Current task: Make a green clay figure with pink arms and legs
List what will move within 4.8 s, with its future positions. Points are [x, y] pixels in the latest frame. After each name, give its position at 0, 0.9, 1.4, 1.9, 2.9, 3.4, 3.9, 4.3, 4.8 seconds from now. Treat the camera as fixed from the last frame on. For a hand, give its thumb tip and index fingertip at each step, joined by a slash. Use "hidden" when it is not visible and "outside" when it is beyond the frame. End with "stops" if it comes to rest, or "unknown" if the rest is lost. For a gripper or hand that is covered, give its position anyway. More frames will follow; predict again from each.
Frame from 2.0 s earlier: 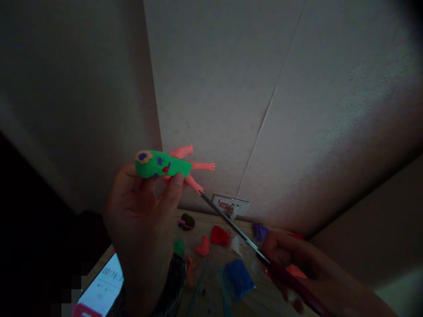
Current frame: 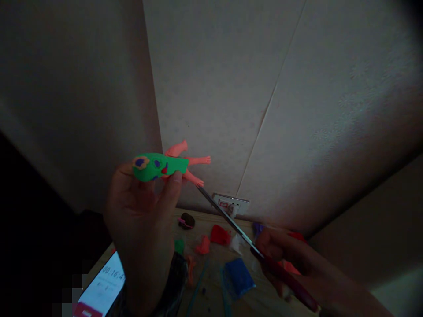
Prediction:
green clay figure with pink limbs: [169, 166] [169, 165] [179, 165] [222, 185] [253, 212] [261, 216] [271, 209] stops
red-handled scissors: [259, 253] [259, 253] [247, 248] [248, 257] [264, 266] stops
left hand: [182, 173]/[158, 167] [183, 172]/[159, 165] [186, 171]/[176, 163] [224, 191]/[218, 178] [256, 214]/[244, 196] [260, 220]/[258, 207] [252, 226]/[251, 204] [252, 230]/[251, 205] [260, 240]/[256, 205]
right hand: [271, 269]/[266, 272] [261, 262]/[266, 274] [253, 261]/[262, 264] [261, 264]/[256, 262] [283, 212]/[260, 210] [262, 224]/[259, 220] [271, 216]/[268, 214] [270, 216]/[266, 217] [269, 214]/[265, 214]

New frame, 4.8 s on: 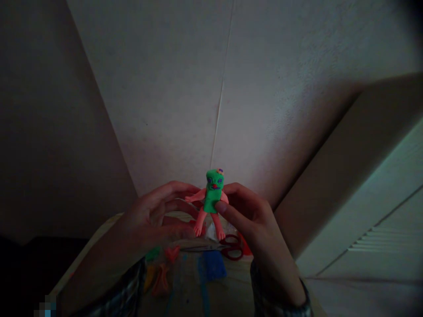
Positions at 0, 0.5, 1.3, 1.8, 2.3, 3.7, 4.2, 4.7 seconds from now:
green clay figure with pink limbs: [212, 197] [214, 197] [227, 186] [225, 187] [226, 186] [228, 188] [204, 204] [201, 205]
left hand: [202, 226]/[202, 196] [194, 226]/[199, 195] [189, 208]/[186, 209] [191, 214]/[198, 216] [188, 212]/[196, 216] unknown
right hand: [212, 202]/[211, 203] [213, 203]/[213, 203] [222, 194]/[222, 192] [223, 194]/[223, 194] [223, 193]/[221, 193] [222, 195]/[220, 197] [203, 211]/[202, 210] [207, 204]/[207, 199]

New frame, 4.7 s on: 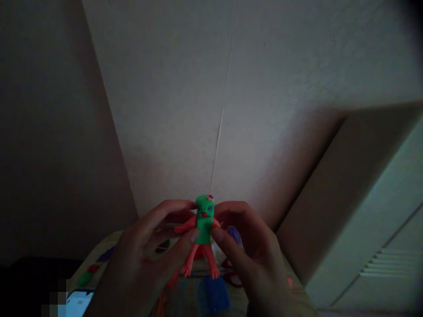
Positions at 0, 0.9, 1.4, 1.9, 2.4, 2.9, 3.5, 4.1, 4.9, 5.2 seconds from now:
green clay figure with pink limbs: [204, 228] [214, 242] [201, 244] [198, 237] [212, 252] [217, 230] [215, 233] [204, 232] [198, 232] [191, 234]
left hand: [198, 229]/[199, 209] [205, 244]/[204, 224] [192, 237]/[196, 220] [196, 236]/[195, 204] [203, 234]/[203, 199] [196, 231]/[191, 207] [210, 235]/[204, 210] [203, 242]/[203, 242] [210, 241]/[202, 216] [201, 240]/[188, 233]
right hand: [210, 226]/[210, 221] [220, 237]/[218, 209] [207, 234]/[205, 210] [216, 226]/[207, 214] [217, 244]/[214, 214] [221, 217]/[214, 212] [219, 225]/[214, 223] [214, 218]/[209, 209] [230, 233]/[208, 226] [228, 228]/[215, 209]

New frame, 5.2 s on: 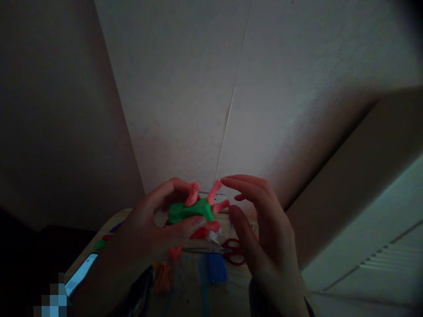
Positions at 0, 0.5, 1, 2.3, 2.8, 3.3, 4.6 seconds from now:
green clay figure with pink limbs: [196, 210] [195, 206] [239, 195] [210, 215] [214, 281] [205, 292] [203, 310]
left hand: [206, 216]/[193, 209] [205, 208]/[194, 179] [198, 201]/[197, 178] [211, 218]/[212, 207] [216, 290]/[214, 261] [201, 290]/[203, 271] [180, 299]/[187, 289]
right hand: [233, 207]/[222, 187] [212, 216]/[208, 197] [245, 195]/[228, 194] [221, 224]/[215, 225] [225, 294]/[218, 280] [208, 299]/[209, 286] [207, 307]/[207, 308]

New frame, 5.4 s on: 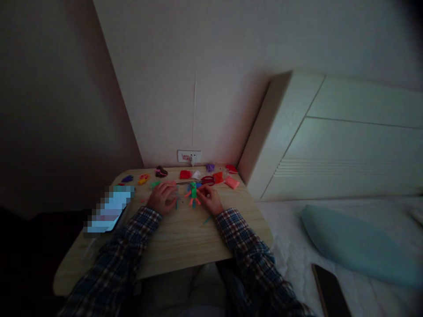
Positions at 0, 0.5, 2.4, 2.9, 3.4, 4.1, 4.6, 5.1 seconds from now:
green clay figure with pink limbs: [194, 193] [189, 198] [189, 199] [191, 200] [189, 203] [187, 204] [187, 202] [188, 196]
right hand: [196, 190]/[197, 192] [192, 195]/[191, 198] [194, 198]/[194, 199] [193, 199]/[194, 200] [191, 200]/[191, 203] [190, 203]/[189, 205] [189, 201]/[188, 204] [190, 195]/[190, 196]

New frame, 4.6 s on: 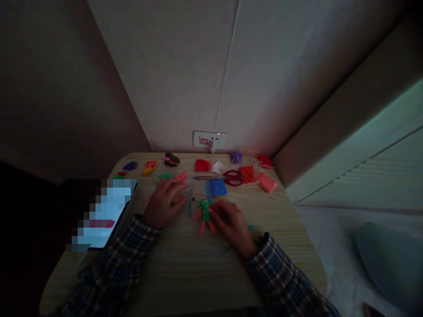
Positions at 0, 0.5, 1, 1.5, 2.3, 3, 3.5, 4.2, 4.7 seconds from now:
green clay figure with pink limbs: [205, 212] [209, 205] [206, 206] [205, 206] [203, 203] stops
left hand: [188, 197]/[189, 188] [202, 207]/[203, 201] [205, 209]/[203, 199] [206, 208]/[204, 200] [201, 205]/[199, 198] [203, 205]/[201, 198] [203, 204]/[201, 200] [201, 203]/[198, 197] [202, 203]/[195, 201]
right hand: [209, 212]/[207, 214] [211, 205]/[211, 204] [209, 206]/[210, 205] [210, 211]/[212, 199] [206, 208]/[208, 199] [211, 206]/[212, 204] [211, 207]/[210, 204] [211, 207]/[213, 203] [216, 203]/[210, 200]

